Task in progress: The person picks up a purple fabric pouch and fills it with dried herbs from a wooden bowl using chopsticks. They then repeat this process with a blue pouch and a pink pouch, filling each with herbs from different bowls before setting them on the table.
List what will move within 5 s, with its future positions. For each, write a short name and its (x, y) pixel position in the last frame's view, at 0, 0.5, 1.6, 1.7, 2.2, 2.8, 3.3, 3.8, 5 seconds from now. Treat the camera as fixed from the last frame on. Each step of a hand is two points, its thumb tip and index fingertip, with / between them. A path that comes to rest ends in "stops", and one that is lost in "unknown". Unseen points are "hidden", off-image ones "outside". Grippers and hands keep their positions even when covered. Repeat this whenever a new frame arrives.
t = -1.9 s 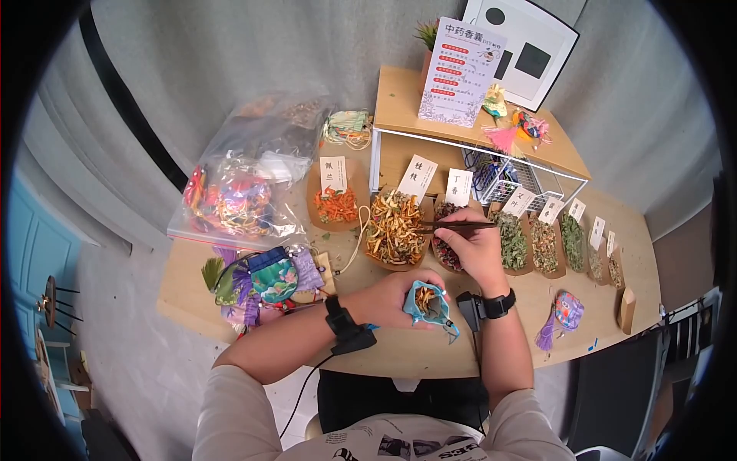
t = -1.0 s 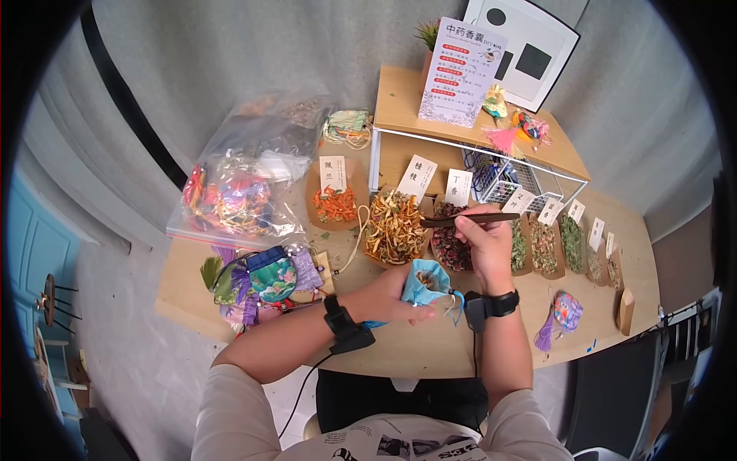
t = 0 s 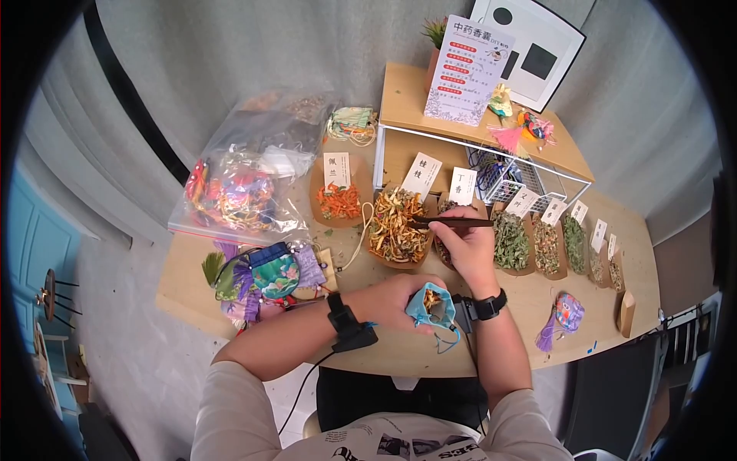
light blue drawstring pouch with tassel: (431, 305) (430, 302) (430, 296) (430, 300) (432, 308) (432, 294) (431, 289) (426, 274) (433, 303)
dark wooden tongs: (453, 221) (440, 217) (463, 219) (458, 222) (447, 226) (446, 227) (455, 223) (475, 238) (442, 221)
left hand: (430, 335)/(446, 297) (427, 334)/(439, 303) (434, 320)/(443, 284) (433, 323)/(443, 289) (429, 326)/(444, 289) (434, 322)/(440, 284) (436, 321)/(441, 286) (433, 304)/(436, 268) (432, 333)/(444, 295)
right hand: (433, 227)/(440, 220) (422, 221)/(426, 216) (447, 223)/(452, 217) (441, 225)/(448, 219) (431, 231)/(437, 227) (429, 232)/(436, 226) (438, 226)/(442, 222) (479, 242)/(476, 231) (426, 225)/(432, 220)

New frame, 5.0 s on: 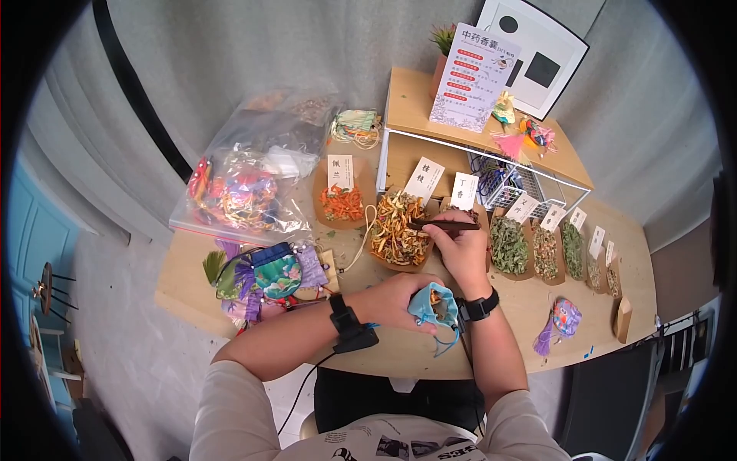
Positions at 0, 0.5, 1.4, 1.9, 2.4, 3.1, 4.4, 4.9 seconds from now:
light blue drawstring pouch with tassel: (434, 305) (434, 298) (434, 296) (429, 275) (432, 301) stops
dark wooden tongs: (444, 225) (452, 224) (451, 223) (482, 223) (473, 220) (442, 226) (441, 229) (454, 223)
left hand: (433, 335)/(445, 298) (434, 329)/(443, 291) (436, 326)/(441, 293) (438, 307)/(442, 278) (434, 325)/(445, 288) (435, 327)/(443, 287) (437, 324)/(441, 292) (436, 324)/(440, 293)
right hand: (428, 228)/(434, 224) (433, 226)/(438, 224) (435, 224)/(440, 221) (486, 224)/(486, 220) (463, 223)/(468, 216) (428, 230)/(435, 221) (428, 233)/(436, 223) (439, 223)/(448, 219)

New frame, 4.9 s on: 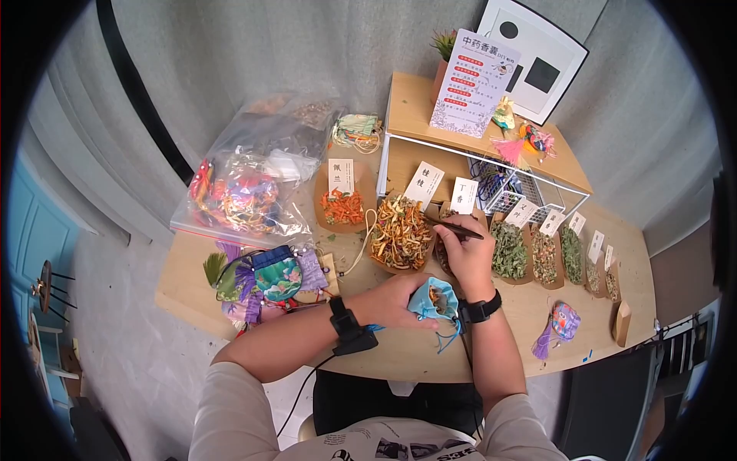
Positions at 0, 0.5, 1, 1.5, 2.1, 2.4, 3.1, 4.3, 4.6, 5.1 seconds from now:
dark wooden tongs: (454, 227) (450, 226) (488, 228) (486, 237) (449, 231) (440, 229) (453, 227) (450, 229) (442, 230) (456, 227)
left hand: (435, 328)/(439, 296) (436, 327)/(438, 298) (438, 317)/(442, 288) (438, 314)/(442, 281) (432, 336)/(442, 301) (432, 337)/(441, 305) (433, 331)/(440, 299) stops
right hand: (439, 228)/(448, 224) (438, 229)/(447, 223) (490, 227)/(493, 222) (489, 239)/(491, 229) (432, 234)/(438, 227) (423, 234)/(430, 227) (438, 229)/(442, 226) (433, 234)/(440, 227) (427, 233)/(432, 226) (440, 229)/(444, 225)

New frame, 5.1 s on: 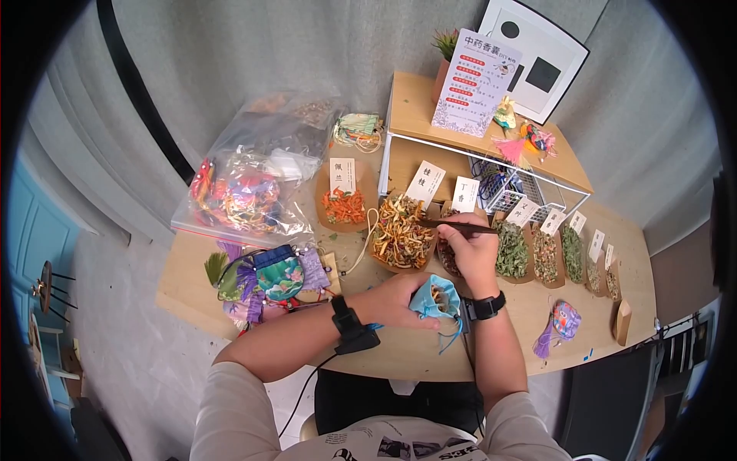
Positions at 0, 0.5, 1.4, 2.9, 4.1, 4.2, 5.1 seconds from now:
light blue drawstring pouch with tassel: (435, 297) (434, 291) (431, 282) (449, 305) (437, 354) (439, 358) (442, 343)
dark wooden tongs: (457, 226) (458, 231) (487, 227) (482, 218) (465, 299) stops
left hand: (434, 328)/(443, 295) (439, 320)/(446, 292) (439, 312)/(444, 285) (454, 321)/(453, 301) (434, 366)/(445, 333) (432, 369)/(447, 334) (411, 351)/(407, 346)
right hand: (442, 228)/(445, 224) (443, 234)/(447, 229) (489, 223)/(489, 222) (498, 228)/(506, 219) (472, 347)/(469, 335) (460, 357)/(452, 336) (480, 341)/(479, 346)

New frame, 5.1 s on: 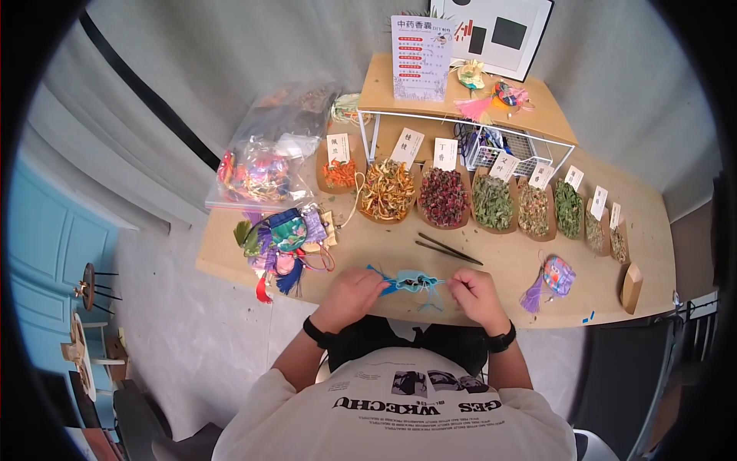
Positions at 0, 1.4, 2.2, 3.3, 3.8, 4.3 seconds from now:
left hand: (383, 287)/(379, 282) (363, 282)/(360, 283) (405, 303)/(405, 277) (395, 298)/(396, 279) (388, 306)/(388, 289) (401, 308)/(401, 289)
right hand: (450, 284)/(452, 289) (449, 294)/(448, 300) (420, 292)/(418, 282) (428, 284)/(427, 279) (433, 282)/(431, 277) (441, 285)/(438, 280)

